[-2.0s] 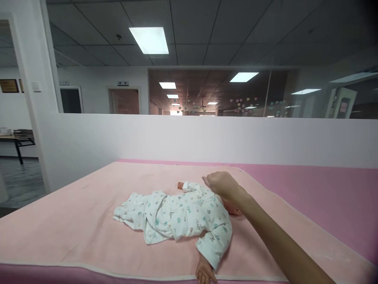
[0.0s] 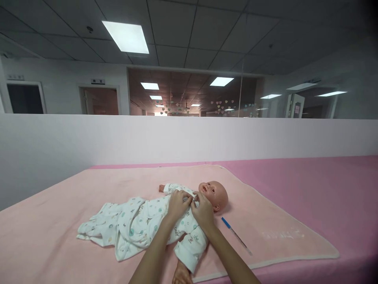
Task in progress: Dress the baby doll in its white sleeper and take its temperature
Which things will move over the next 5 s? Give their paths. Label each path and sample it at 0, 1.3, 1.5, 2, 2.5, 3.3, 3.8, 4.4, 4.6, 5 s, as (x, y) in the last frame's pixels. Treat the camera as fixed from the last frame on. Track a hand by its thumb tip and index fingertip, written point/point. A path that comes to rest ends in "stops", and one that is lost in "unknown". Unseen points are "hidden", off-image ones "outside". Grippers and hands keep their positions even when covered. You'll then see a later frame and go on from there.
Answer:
left hand: (191, 197)/(193, 199) (189, 201)/(194, 195) (186, 196)/(188, 190) (179, 201)/(183, 203) (179, 205)/(181, 202) (179, 204)/(181, 204) (177, 203)/(180, 203) (179, 202)/(182, 203) (178, 202)/(181, 203) (172, 198)/(170, 207)

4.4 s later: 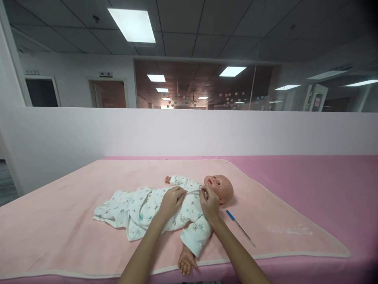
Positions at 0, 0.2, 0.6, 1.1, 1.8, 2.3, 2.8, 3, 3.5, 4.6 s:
glass thermometer with blue tip: (240, 227) (240, 227) (240, 227) (240, 227) (240, 227) (240, 227) (240, 227) (240, 227) (239, 226) (199, 192)
left hand: (184, 193)/(188, 195) (184, 193)/(187, 195) (178, 189)/(176, 198) (171, 204)/(174, 204) (173, 206)/(176, 206) (171, 202)/(175, 203) (193, 187)/(203, 176) (198, 191)/(200, 177) (200, 196)/(203, 194) (192, 187)/(190, 181)
right hand: (201, 191)/(200, 191) (201, 190)/(199, 192) (203, 190)/(201, 190) (203, 190)/(201, 190) (203, 190)/(201, 191) (203, 190)/(201, 191) (217, 199)/(213, 197) (235, 217)/(233, 215) (244, 231)/(243, 228) (208, 192)/(205, 194)

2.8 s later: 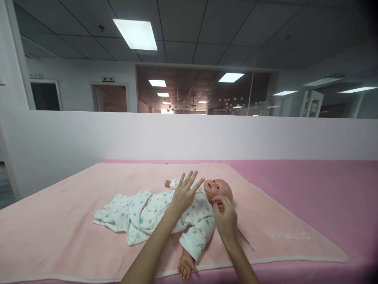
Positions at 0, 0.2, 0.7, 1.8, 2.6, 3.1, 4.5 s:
glass thermometer with blue tip: (242, 235) (242, 235) (236, 228) (197, 195) (188, 189) hidden hidden
left hand: (193, 191)/(203, 180) (197, 195)/(200, 181) (199, 200)/(203, 198) (192, 191)/(190, 184) (188, 186)/(184, 184) (178, 184)/(182, 180) (178, 190)/(174, 187)
right hand: (216, 202)/(212, 201) (234, 221)/(233, 220) (243, 235)/(242, 232) (207, 196)/(205, 197) (193, 189)/(191, 187) (194, 188)/(191, 190) (224, 180)/(219, 181)

